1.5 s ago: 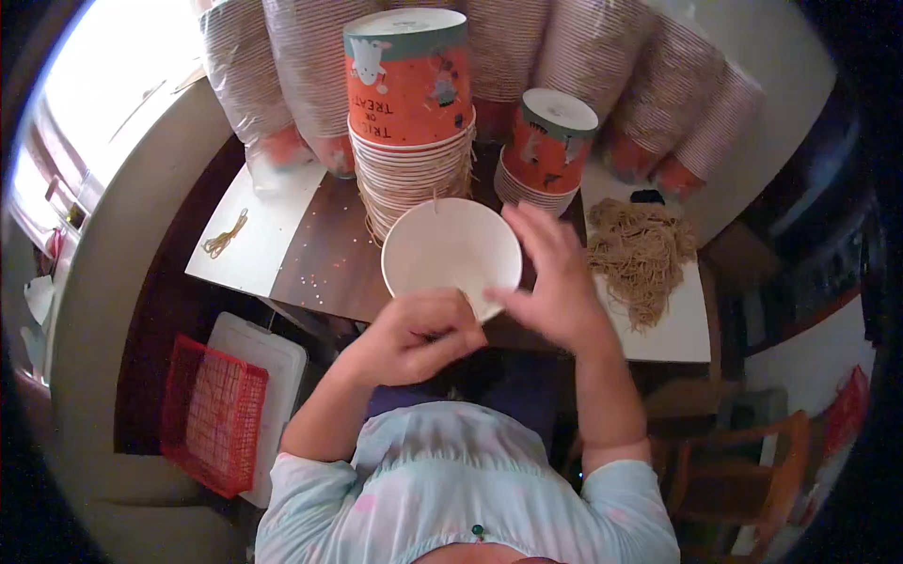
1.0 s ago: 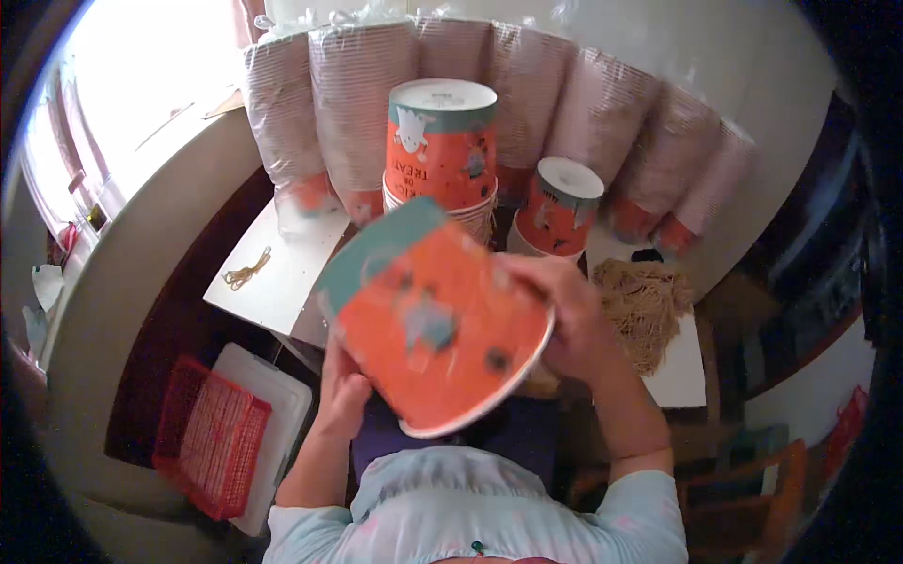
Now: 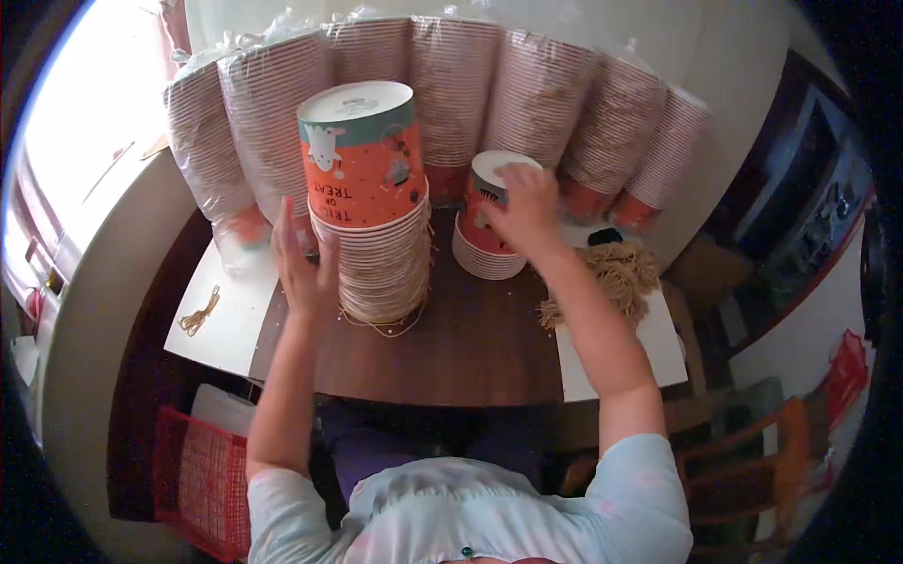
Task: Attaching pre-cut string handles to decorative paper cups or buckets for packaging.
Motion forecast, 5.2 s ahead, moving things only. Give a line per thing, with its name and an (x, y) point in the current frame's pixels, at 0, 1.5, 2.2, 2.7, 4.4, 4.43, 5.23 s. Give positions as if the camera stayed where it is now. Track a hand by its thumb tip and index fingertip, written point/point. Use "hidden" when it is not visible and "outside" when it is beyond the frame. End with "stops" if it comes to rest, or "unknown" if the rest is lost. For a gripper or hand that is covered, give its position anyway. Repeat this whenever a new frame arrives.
orange Halloween paper bucket: (497, 202) (442, 332) stops
tan twine string: hidden (581, 341) (604, 211) (540, 238) (426, 354) (436, 324) (495, 315)
left hand: (345, 240)/(306, 203) (448, 397)/(455, 375) (546, 229)/(544, 202) (483, 279)/(491, 300) (396, 365)/(394, 352) (380, 349)/(378, 336) (374, 330)/(378, 318)
right hand: (480, 208)/(490, 174) (579, 347)/(586, 346) (616, 196)/(616, 210) (608, 206)/(614, 215) (446, 353)/(449, 347) (439, 335)/(441, 331) (404, 323)/(408, 324)

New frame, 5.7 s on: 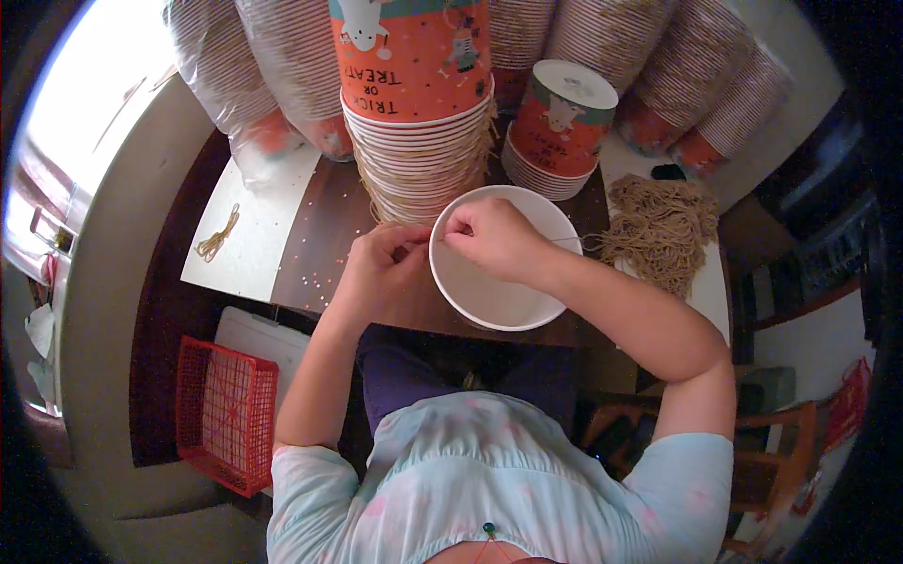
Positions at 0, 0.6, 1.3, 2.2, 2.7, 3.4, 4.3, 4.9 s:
orange Halloween paper bucket: (505, 258) (530, 261) (530, 261) (530, 261) (464, 258) (448, 257) (480, 247) (476, 249)
tan twine string: (562, 240) (478, 294) (486, 328) (502, 334) (473, 330) (452, 337) (460, 325) (462, 325)
left hand: (420, 248)/(427, 233) (446, 294)/(450, 294) (477, 356)/(484, 355) (486, 354)/(496, 322) (462, 331)/(463, 323) (451, 341)/(457, 343) (450, 330)/(454, 330) (460, 335)/(454, 327)
right hand: (450, 240)/(453, 242) (510, 351)/(506, 264) (494, 362)/(490, 344) (510, 354)/(515, 343) (496, 334)/(499, 325) (468, 337)/(447, 328) (472, 323)/(456, 316) (478, 321)/(461, 317)

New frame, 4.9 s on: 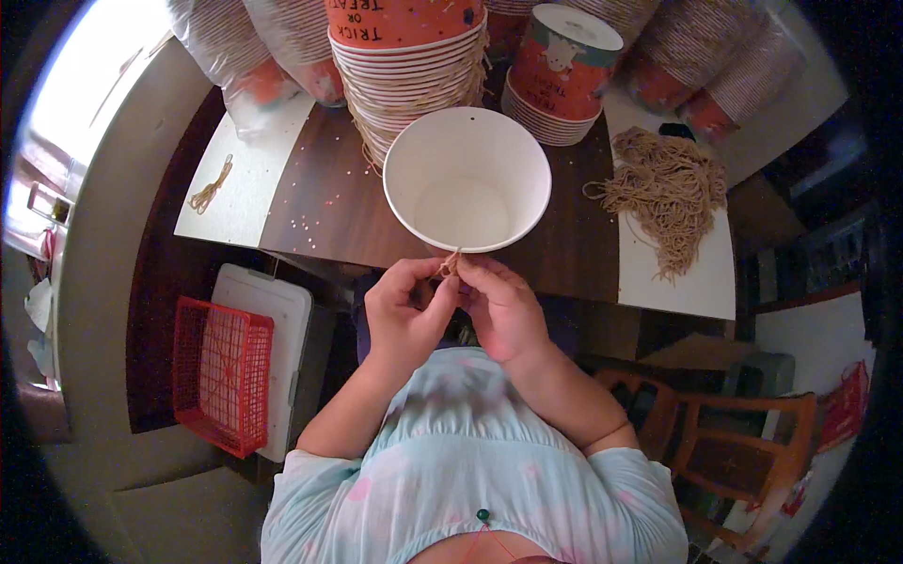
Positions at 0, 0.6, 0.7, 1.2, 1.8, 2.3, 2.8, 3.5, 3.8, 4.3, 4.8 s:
orange Halloween paper bucket: (467, 180) (489, 179) (494, 179) (486, 180) (484, 172) (481, 174) (479, 176) (468, 180) stops
tan twine string: (453, 265) (457, 264) (461, 264) (464, 259) (470, 252) (473, 252) (468, 256) (473, 258) stops
left hand: (449, 275)/(443, 267) (447, 268)/(449, 267) (452, 271)/(453, 268) (459, 276)/(453, 257) (463, 273)/(459, 251) (461, 266)/(460, 257) (451, 270)/(454, 261) (452, 268)/(452, 256) (454, 269)/(455, 260) (454, 272)/(452, 259) (462, 272)/(463, 256)
right hand: (470, 262)/(452, 258) (475, 261)/(462, 259) (477, 260)/(464, 257) (479, 256)/(466, 249) (486, 250)/(470, 251) (497, 245)/(477, 249) (484, 251)/(463, 249) (499, 267)/(507, 252) (480, 270)/(483, 261) (480, 271)/(485, 265) (483, 273)/(488, 267)

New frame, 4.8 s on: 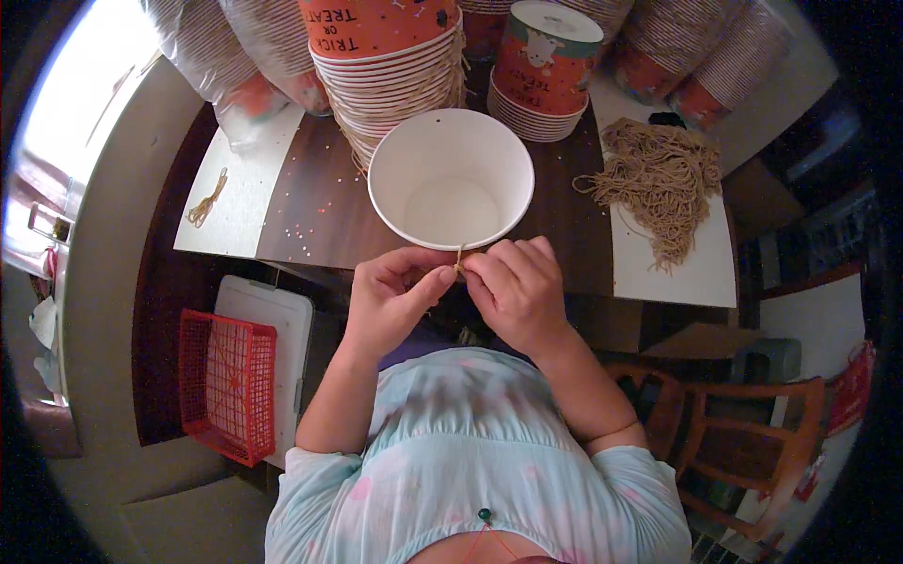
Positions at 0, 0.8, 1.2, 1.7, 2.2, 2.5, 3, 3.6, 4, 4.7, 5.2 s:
orange Halloween paper bucket: (451, 180) (454, 181) (453, 181) (448, 182) (439, 195) (442, 196) (525, 189) stops
tan twine string: (459, 264) (460, 264) (458, 262) (462, 267) (465, 324) (464, 316) (487, 262) (552, 239) (555, 256) (553, 256) (509, 195)
left hand: (448, 272)/(450, 257) (452, 269)/(451, 258) (447, 270)/(445, 262) (443, 281)/(444, 275) (451, 374)/(460, 372) (428, 384)/(438, 386) (365, 209)/(370, 218) (475, 173)/(491, 157) (483, 160)/(491, 129) (480, 175)/(489, 194) (463, 149)/(457, 126)
right hand: (470, 272)/(475, 267) (477, 275)/(474, 266) (480, 272)/(477, 266) (490, 266)/(488, 254) (464, 297)/(460, 285) (492, 270)/(492, 260) (595, 247)/(601, 151) (542, 147)/(538, 144) (492, 183)/(488, 111) (508, 179)/(502, 166) (507, 147)/(509, 151)

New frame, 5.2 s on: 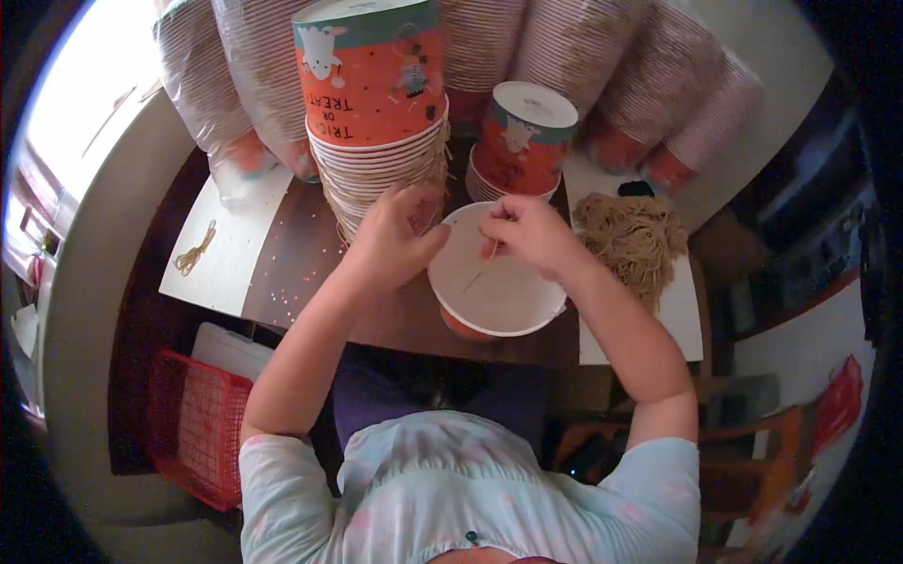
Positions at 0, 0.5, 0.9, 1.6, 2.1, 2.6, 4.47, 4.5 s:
orange Halloween paper bucket: (497, 271) (503, 284) (502, 285) (507, 283) (510, 272) (510, 272) (414, 267) (414, 267)
tan twine string: (481, 275) (500, 321) (496, 324) (497, 312) (461, 280) (456, 314) (419, 342) (419, 343)
left hand: (441, 234)/(436, 210) (432, 259)/(440, 242) (425, 250)/(442, 242) (440, 254)/(452, 255) (406, 300)/(411, 304) (437, 300)/(449, 302) (419, 357)/(411, 350) (418, 356)/(411, 349)
right hand: (481, 231)/(483, 234) (469, 251)/(473, 257) (462, 251)/(468, 257) (455, 254)/(463, 262) (499, 336)/(492, 282) (455, 315)/(456, 297) (442, 344)/(424, 341) (444, 342)/(424, 341)

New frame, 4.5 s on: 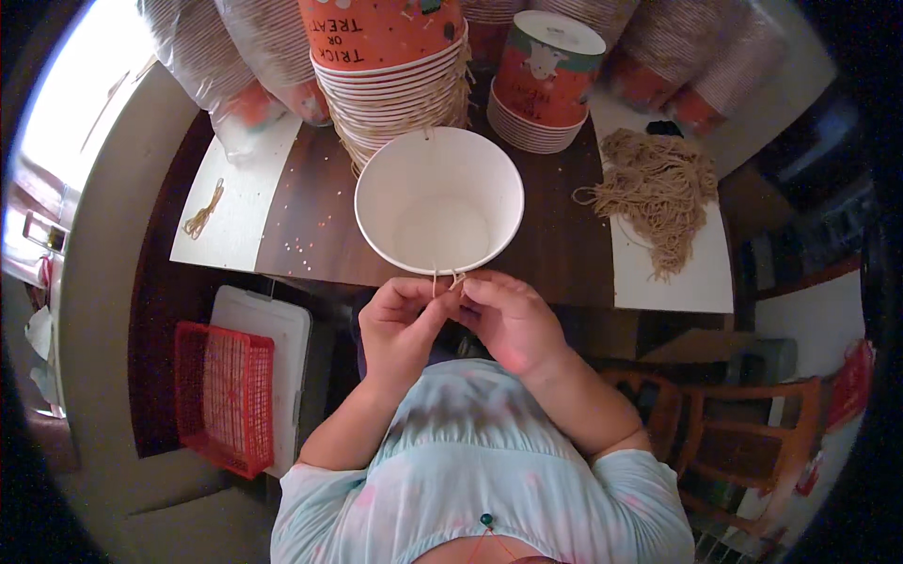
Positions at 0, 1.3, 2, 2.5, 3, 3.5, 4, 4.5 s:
orange Halloween paper bucket: (439, 202) (435, 201) (473, 225) (455, 247) (234, 158) outside outside outside
orange Halloween paper bucket: (549, 70) (549, 70) (549, 70) (549, 70) (549, 70) (549, 70) (547, 65) (582, 36)
tan twine string: (447, 283) (454, 288) (454, 308) (469, 345) hidden hidden hidden hidden
left hand: (447, 299)/(438, 291) (445, 299)/(444, 296) (451, 317)/(439, 314) (471, 356)/(463, 348) (187, 338)/(179, 185) (351, 4)/outside (364, 85)/(301, 30) (643, 490)/(761, 448)
right hand: (475, 282)/(453, 281) (472, 277)/(475, 265) (467, 313)/(476, 303) (514, 239)/(521, 167) (501, 202)/(457, 68) outside (535, 54)/(551, 28) (594, 22)/outside

